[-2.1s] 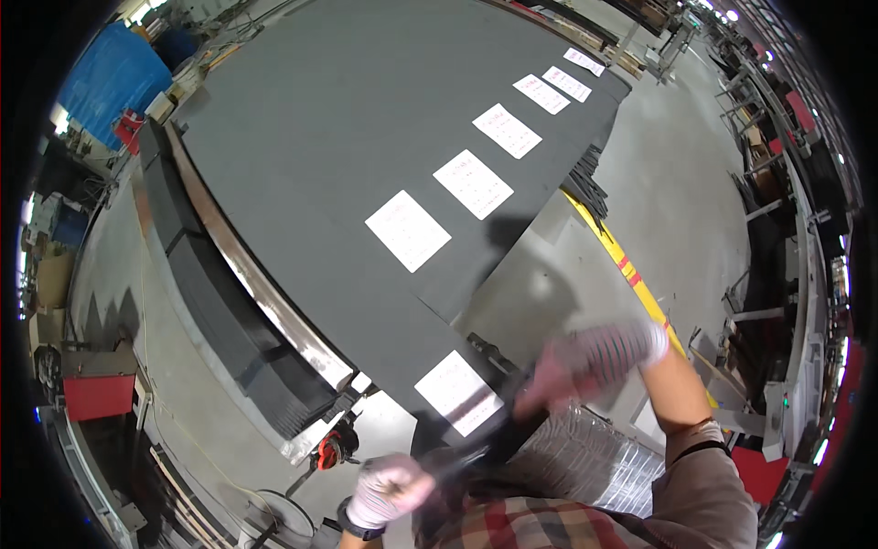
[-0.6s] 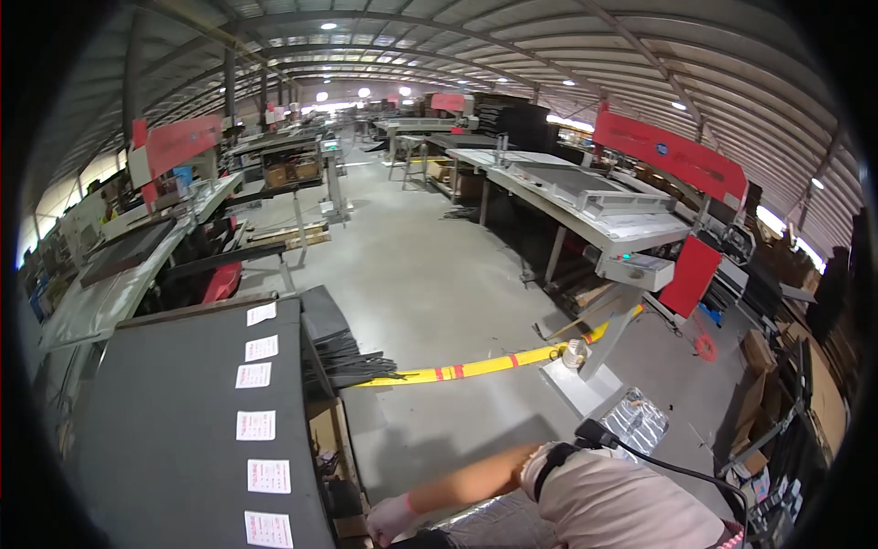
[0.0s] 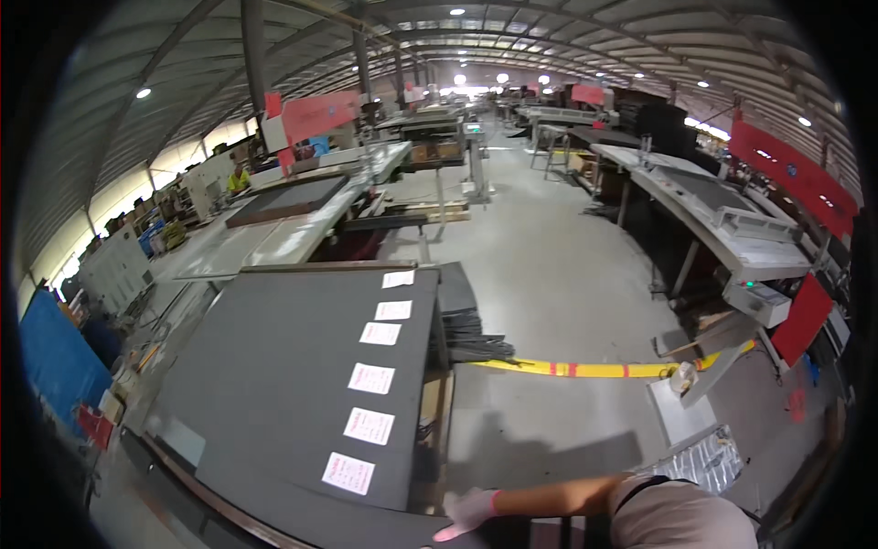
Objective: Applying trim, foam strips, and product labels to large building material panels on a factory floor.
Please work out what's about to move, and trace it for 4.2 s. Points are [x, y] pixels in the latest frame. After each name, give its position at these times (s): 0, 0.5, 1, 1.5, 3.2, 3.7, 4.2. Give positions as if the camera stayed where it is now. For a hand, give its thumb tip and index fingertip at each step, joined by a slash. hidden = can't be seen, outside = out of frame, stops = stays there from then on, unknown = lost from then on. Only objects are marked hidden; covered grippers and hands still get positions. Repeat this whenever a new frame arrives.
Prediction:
long dark grey foam strip stack: [329, 520] [360, 529] [349, 518] [369, 517] [396, 530] [422, 533] [427, 538]
left hand: [453, 541]/[440, 534] [467, 547]/[450, 539] outside outside outside/[468, 543] outside outside
right hand: [435, 537]/[463, 517] [461, 515]/[458, 513] outside outside/[466, 529] outside/[465, 536] outside [478, 489]/[480, 490]

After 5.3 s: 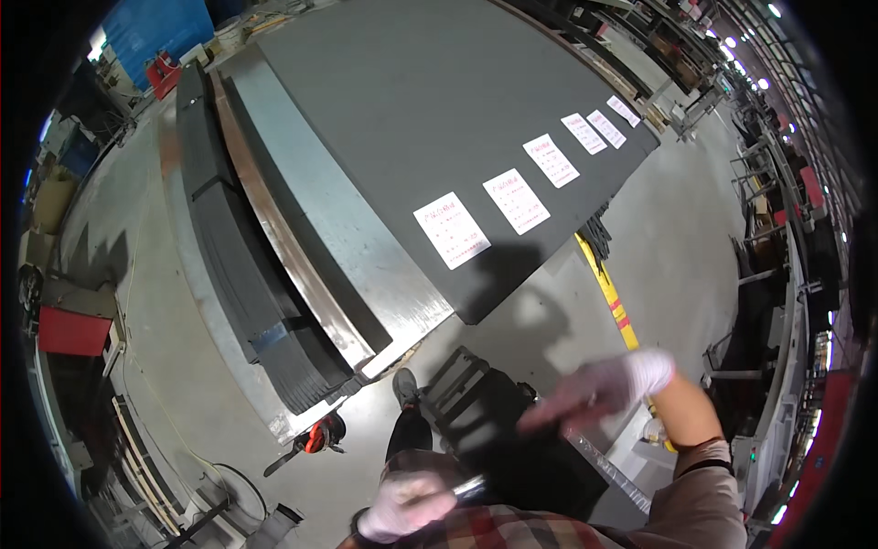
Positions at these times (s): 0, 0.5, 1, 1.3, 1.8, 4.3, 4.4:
long dark grey foam strip stack: [519, 456] [509, 456] [556, 486] [530, 452] [267, 201] stops
black tape roll: [432, 500] hidden hidden hidden [556, 350] hidden hidden
long brown metal bar: [274, 233] [274, 233] [274, 233] [274, 233] [256, 169] [325, 145] [325, 145]
stand with silver tape-wrapped top: [604, 469] [604, 469] [604, 469] [604, 469] [604, 469] [554, 437] [555, 433]
left hand: [461, 494]/[443, 505] [473, 444]/[478, 425] [448, 429]/[461, 424] [490, 385]/[492, 358] [422, 373]/[380, 347] [470, 410]/[463, 406] [474, 405]/[468, 398]
right hand: [560, 430]/[524, 419] [498, 422]/[508, 382] [468, 470]/[456, 453] [506, 400]/[505, 391] [538, 356]/[539, 348] [588, 416]/[579, 417] [591, 411]/[583, 410]

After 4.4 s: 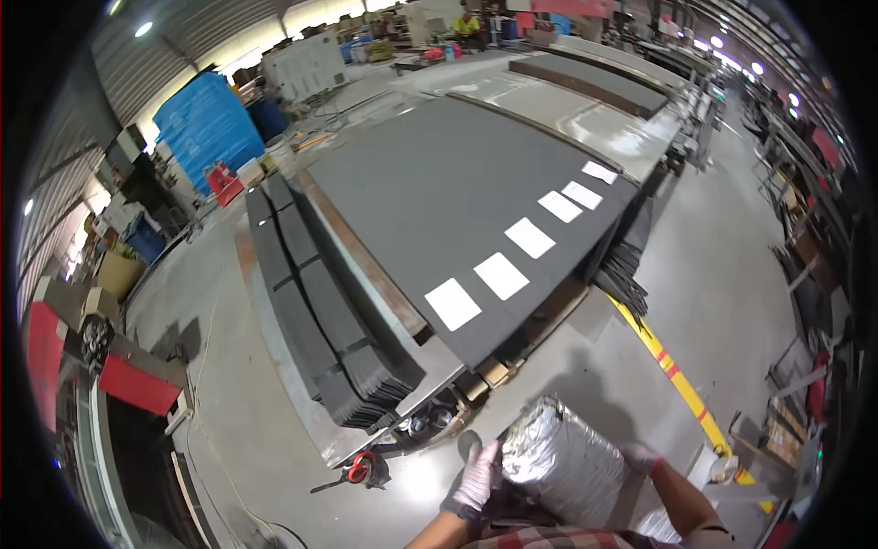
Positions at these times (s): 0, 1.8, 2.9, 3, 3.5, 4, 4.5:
long dark grey foam strip stack: [377, 231] [440, 257] [418, 269] [419, 270] [444, 298] [456, 319] [453, 316]
black tape roll: hidden [516, 406] [559, 358] [567, 360] [522, 397] [467, 436] [454, 428]
stand with silver tape-wrapped top: [562, 464] [602, 376] stops
left hand: [490, 445]/[492, 444] [511, 423]/[499, 428] [514, 411]/[502, 397] [518, 411]/[509, 399] [508, 385]/[498, 383] [489, 435]/[482, 442] [491, 438]/[495, 435]
right hand: [615, 450]/[609, 453] [562, 389]/[530, 377] [554, 368]/[554, 368] [565, 358]/[570, 359] [530, 376]/[552, 366] [568, 375]/[552, 370] [518, 427]/[527, 395]

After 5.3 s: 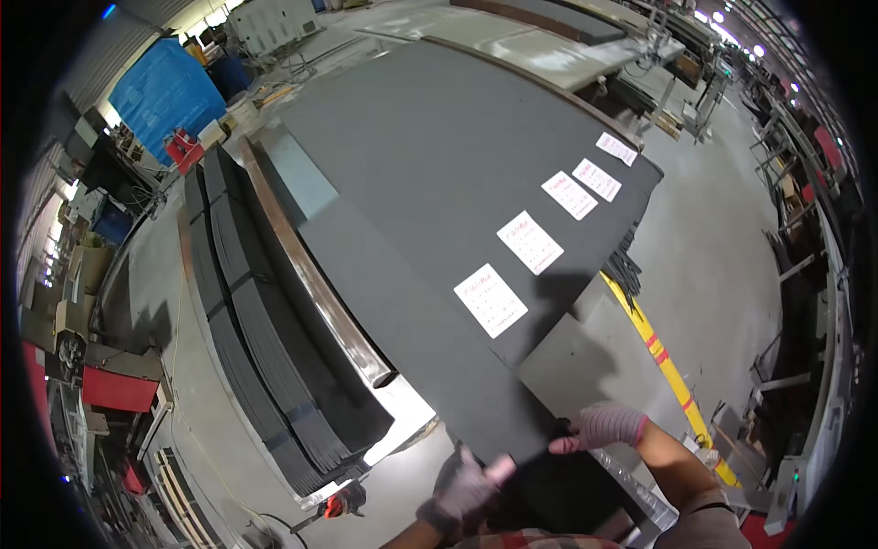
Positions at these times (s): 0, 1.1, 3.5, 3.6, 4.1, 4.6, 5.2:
long dark grey foam strip stack: [439, 360] [475, 400] [556, 478] [557, 455] [556, 491] [558, 496] [567, 482]
black tape roll: hidden [470, 491] [515, 477] [496, 468] [581, 401] [620, 381] [658, 426]
long brown metal bar: [302, 272] [302, 272] [302, 272] [302, 272] [302, 272] [302, 272] [351, 246]
left hand: [505, 460]/[490, 437] [490, 467]/[491, 459] [501, 479]/[490, 476] [513, 472]/[493, 461] [513, 468]/[492, 437] [511, 471]/[487, 439] [465, 360]/[406, 348]
right hand: [550, 432]/[566, 421] [513, 465]/[526, 438] [517, 485]/[531, 446] [516, 494]/[515, 464] [564, 429]/[560, 421] [574, 404]/[586, 392] [667, 406]/[659, 414]

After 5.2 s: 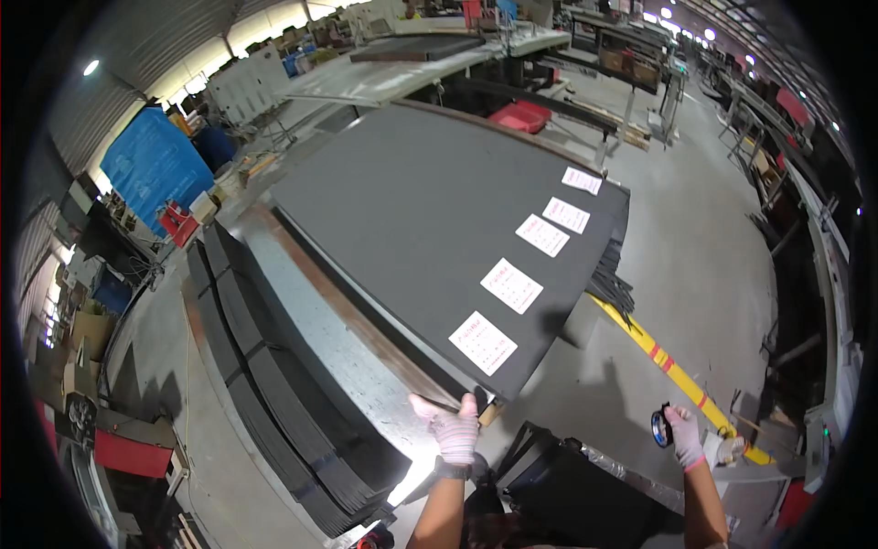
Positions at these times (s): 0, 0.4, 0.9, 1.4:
long dark grey foam strip stack: [583, 497] [575, 496] [436, 413] [311, 338]
long brown metal bar: [346, 313] [355, 298] stops
stand with silver tape-wrapped top: [620, 474] [620, 474] [620, 474] [580, 493]
left hand: [462, 401]/[407, 397] [497, 480]/[499, 465] [488, 506]/[524, 487] [448, 485]/[465, 476]
right hand: [666, 406]/[660, 415] [669, 527]/[661, 504] [399, 465]/[403, 407] [627, 456]/[631, 451]

